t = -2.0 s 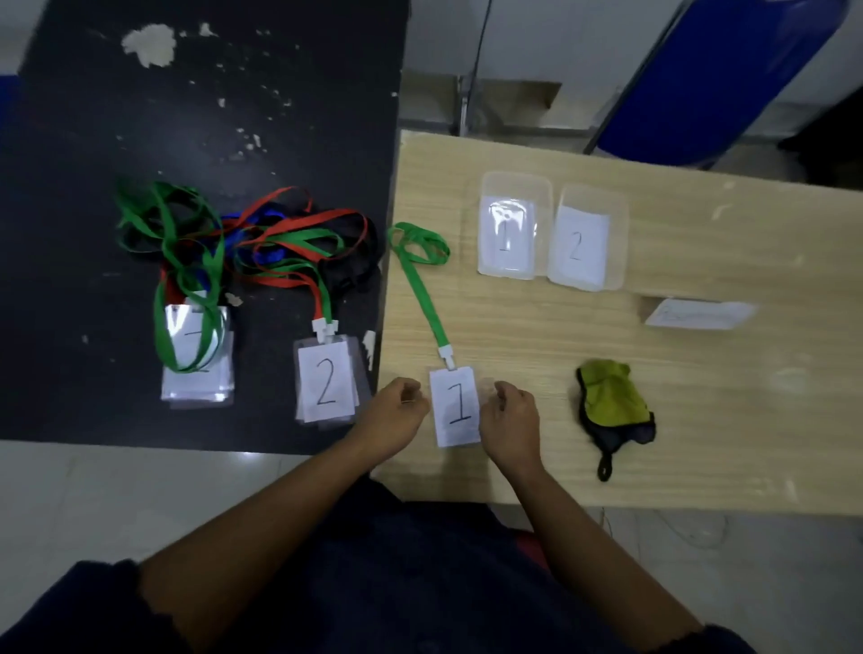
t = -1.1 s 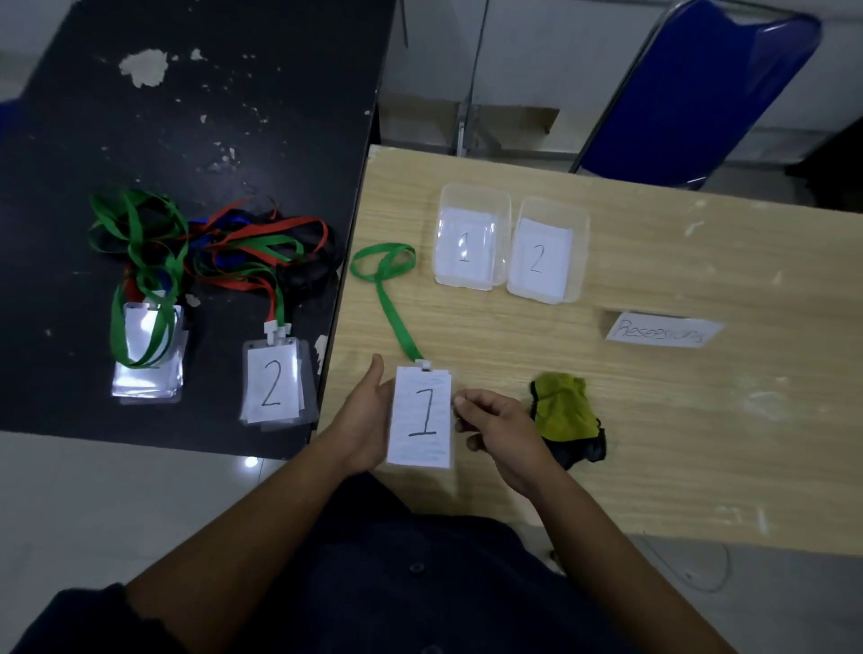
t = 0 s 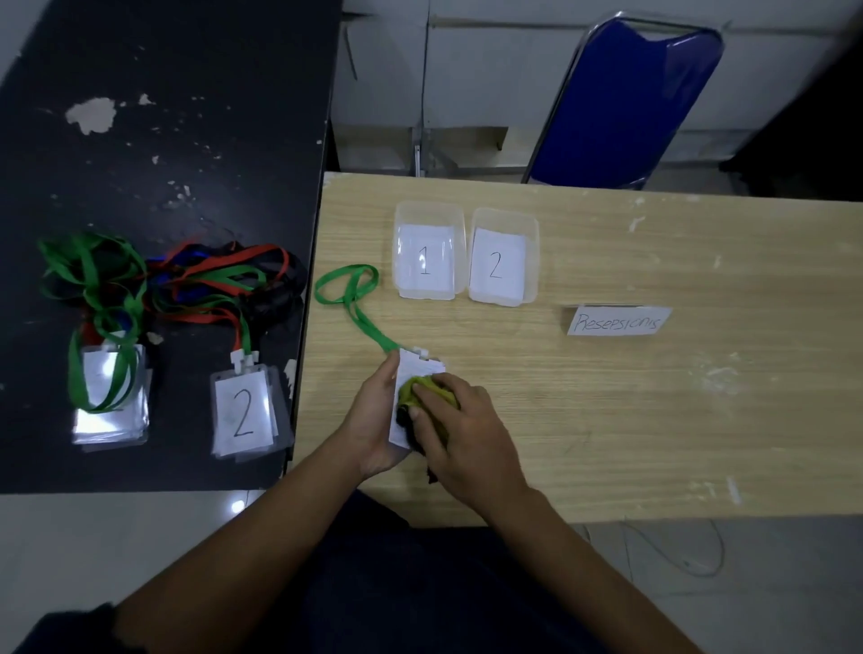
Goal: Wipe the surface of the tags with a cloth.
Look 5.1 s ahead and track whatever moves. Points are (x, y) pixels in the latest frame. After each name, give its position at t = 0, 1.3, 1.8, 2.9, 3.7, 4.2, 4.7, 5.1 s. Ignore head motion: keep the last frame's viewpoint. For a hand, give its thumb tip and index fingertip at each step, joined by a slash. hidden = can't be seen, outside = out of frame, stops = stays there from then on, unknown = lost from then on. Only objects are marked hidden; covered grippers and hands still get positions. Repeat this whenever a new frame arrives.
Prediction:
tag marked 1 with green lanyard: (409, 378) (399, 366) (396, 372) (409, 369) (397, 365) (419, 349) (417, 383) (419, 370)
yellow-green and black cloth: (421, 398) (399, 393) (438, 408) (434, 387) (429, 410) (427, 377) (439, 356) (439, 348)
left hand: (402, 347)/(434, 356) (386, 337)/(430, 339) (378, 332)/(419, 336) (396, 327)/(433, 330) (368, 329)/(414, 329) (405, 331)/(450, 339) (407, 340)/(446, 345) (415, 327)/(447, 332)
right hand: (420, 413)/(412, 389) (382, 408)/(372, 389) (430, 415)/(424, 391) (428, 398)/(418, 376) (422, 405)/(414, 387) (416, 368)/(407, 352) (428, 363)/(424, 348) (434, 342)/(427, 327)

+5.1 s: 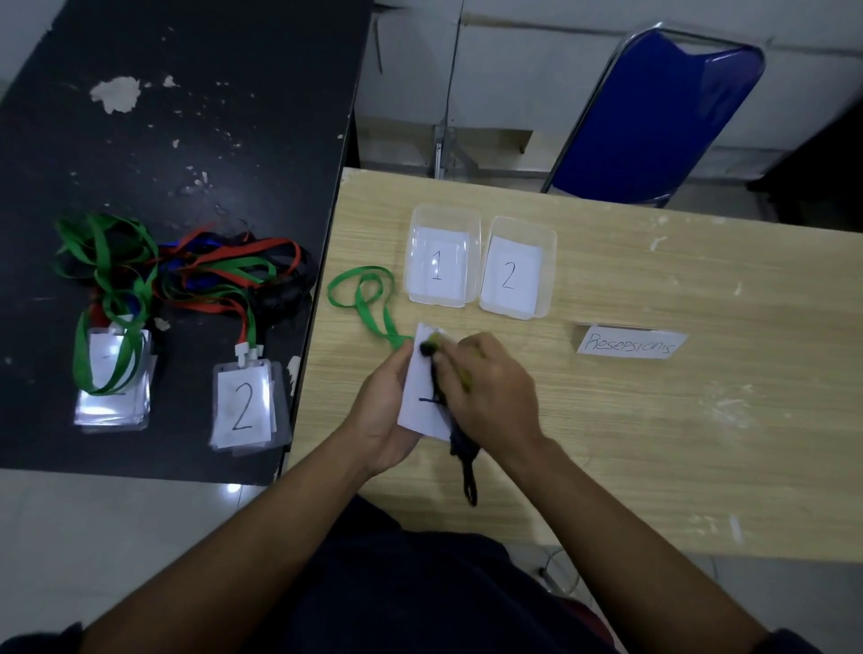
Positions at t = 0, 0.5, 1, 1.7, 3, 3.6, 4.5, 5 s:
tag marked 1 with green lanyard: (423, 383) (421, 388) (428, 404) (434, 396) (321, 437) (117, 390) (112, 375) (118, 378)
yellow-green and black cloth: (445, 361) (463, 382) (492, 412) (558, 423) stops
left hand: (422, 338)/(454, 345) (415, 344)/(444, 347) (417, 358)/(448, 364) (416, 350)/(448, 359) (146, 158)/(247, 207) outside (19, 324)/(1, 327) (78, 386)/(105, 375)
right hand: (440, 356)/(434, 339) (457, 391)/(452, 374) (489, 407)/(486, 397) (449, 376)/(452, 330) (365, 424)/(354, 440) (190, 378)/(185, 393) (137, 361)/(162, 357) (134, 357)/(162, 364)

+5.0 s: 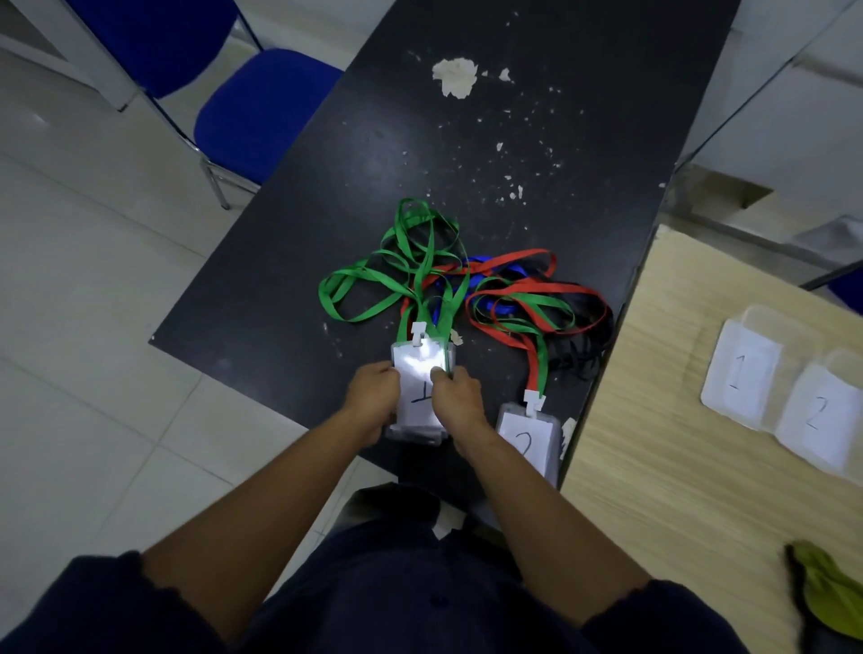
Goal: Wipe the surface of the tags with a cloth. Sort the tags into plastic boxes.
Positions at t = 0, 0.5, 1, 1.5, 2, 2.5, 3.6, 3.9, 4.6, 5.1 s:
tag marked 1 with green lanyard: (419, 384) (433, 394) (450, 431) (466, 463) (535, 493) (570, 505) (842, 573) outside (813, 539) (775, 505)
stack of tags marked 1 with lanyards: (419, 402) (437, 406) (454, 439) (470, 472) (538, 503) (573, 516) (850, 587) outside (820, 551) (784, 515)
left hand: (394, 384)/(416, 381) (406, 365)/(423, 371) (445, 326)/(459, 343) (451, 256)/(452, 266) (445, 192)/(445, 195) (565, 289)/(585, 301) (775, 511)/(766, 366) (786, 512)/(798, 504) (723, 400)/(741, 422) (795, 412)/(825, 439)
right hand: (438, 370)/(443, 376) (450, 376)/(445, 378) (459, 406)/(450, 404) (475, 436)/(461, 426) (540, 464)/(526, 454) (581, 479)/(570, 474) outside outside (845, 527)/(820, 507) (802, 490)/(785, 477)

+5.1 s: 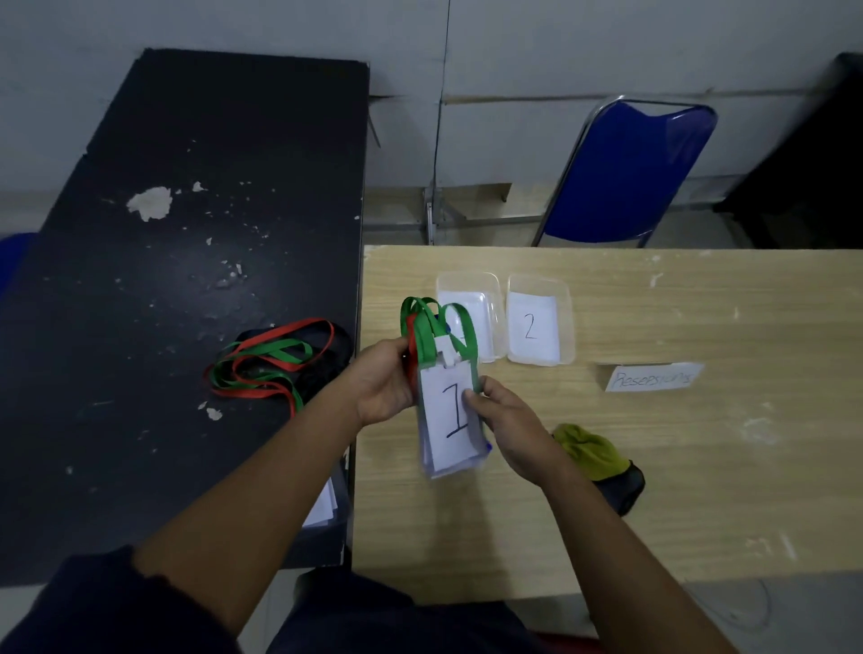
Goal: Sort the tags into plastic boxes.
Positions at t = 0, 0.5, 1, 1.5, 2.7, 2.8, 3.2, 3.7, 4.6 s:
tag marked 1 with green lanyard: (450, 411) (470, 387) (489, 282) (497, 239) (513, 264) (510, 266) (508, 288) (508, 312) (487, 312)
stack of tags marked 1 with lanyards: (452, 415) (469, 396) (486, 298) (492, 255) (503, 287) (500, 290) (500, 303) (501, 323) (482, 322)
left hand: (423, 338)/(453, 346) (437, 321)/(457, 340) (441, 245)/(463, 253) (452, 200)/(473, 204) (433, 339)/(437, 331) (431, 352)/(438, 342) (443, 375)/(438, 358) (440, 386)/(432, 376) (433, 306)/(463, 318)
right hand: (463, 390)/(450, 387) (480, 372)/(471, 364) (503, 277)/(494, 272) (508, 237)/(500, 229) (521, 263)/(505, 258) (519, 263)/(502, 257) (514, 286)/(501, 279) (516, 309)/(501, 305) (498, 310)/(489, 302)

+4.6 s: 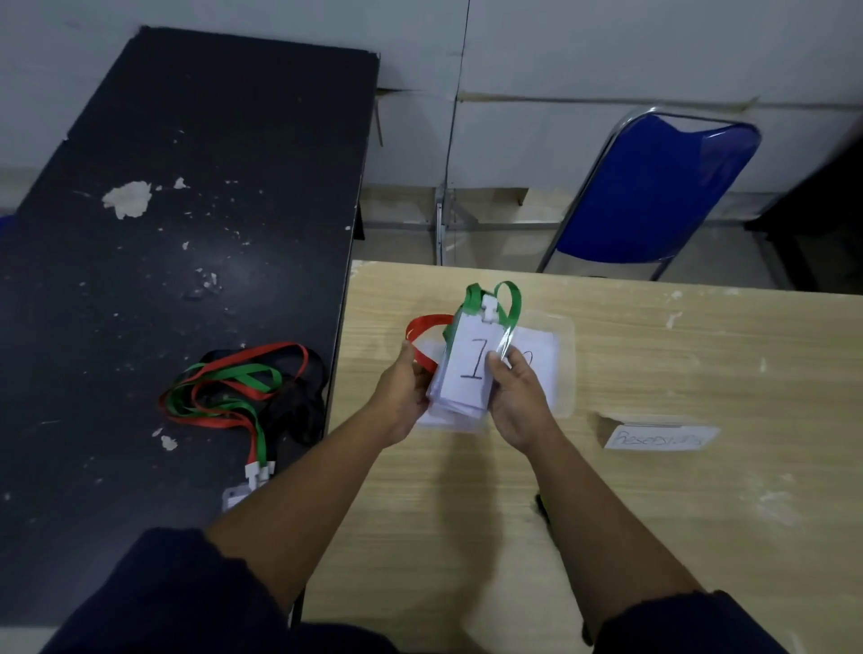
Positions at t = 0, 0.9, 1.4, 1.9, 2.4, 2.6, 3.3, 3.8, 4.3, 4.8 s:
tag marked 1 with green lanyard: (472, 361) (437, 380) (442, 370) (443, 368) (444, 382) (439, 390) (436, 399) stops
stack of tags marked 1 with lanyards: (468, 367) (436, 386) (442, 376) (442, 374) (444, 386) (439, 392) (439, 390) (439, 402) stops
left hand: (415, 345)/(448, 360) (414, 413)/(415, 360) (427, 400)/(413, 364) (432, 407)/(419, 373) (421, 401)/(423, 389) (402, 402)/(410, 383) (421, 336)/(411, 293) (424, 360)/(421, 353) (410, 363)/(409, 345) (394, 376)/(393, 372)
right hand: (487, 356)/(479, 343) (452, 368)/(453, 369) (461, 360)/(473, 344) (460, 358)/(471, 350) (467, 391)/(470, 371) (472, 391)/(475, 388) (469, 327)/(460, 319) (464, 362)/(465, 359) (465, 343)/(471, 335) (470, 368)/(470, 368)

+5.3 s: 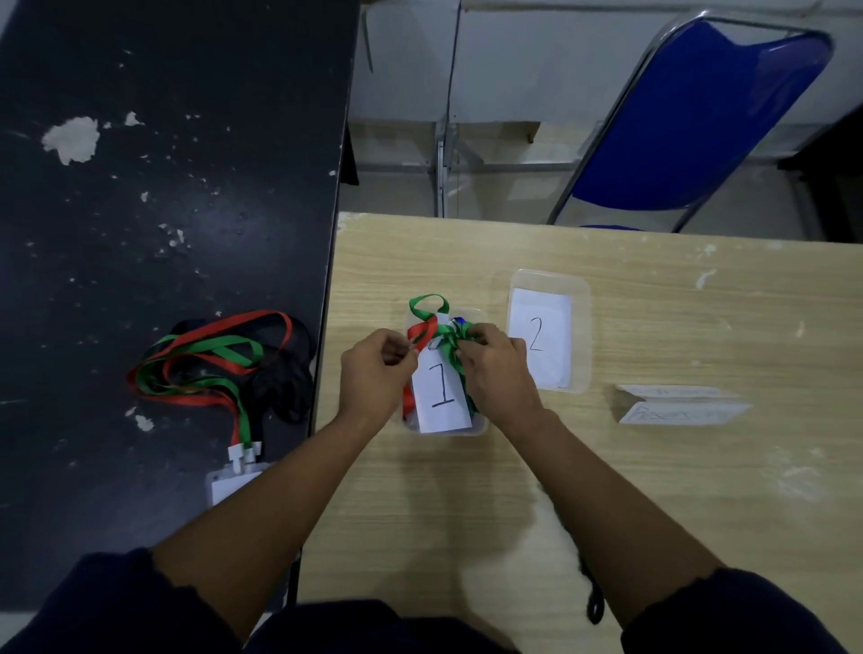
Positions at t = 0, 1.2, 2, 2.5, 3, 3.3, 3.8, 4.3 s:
stack of tags marked 2 with lanyards: (233, 487) (233, 487) (233, 487) (265, 500) (272, 501) (267, 501) (274, 501) (272, 436)
clear plastic box labeled 1: (445, 394) (450, 384) (451, 374) stops
left hand: (412, 352)/(409, 348) (416, 387)/(420, 367) (326, 463)/(328, 449) (211, 542)/(208, 524) (203, 533)/(224, 547) (200, 514)/(228, 529) (131, 467)/(157, 453) (80, 416)/(209, 449)
right hand: (473, 359)/(467, 361) (450, 410)/(463, 381) (402, 455)/(396, 430) (262, 525)/(282, 489) (253, 501)/(282, 494) (257, 484)/(281, 490) (260, 492)/(239, 494) (239, 431)/(212, 426)

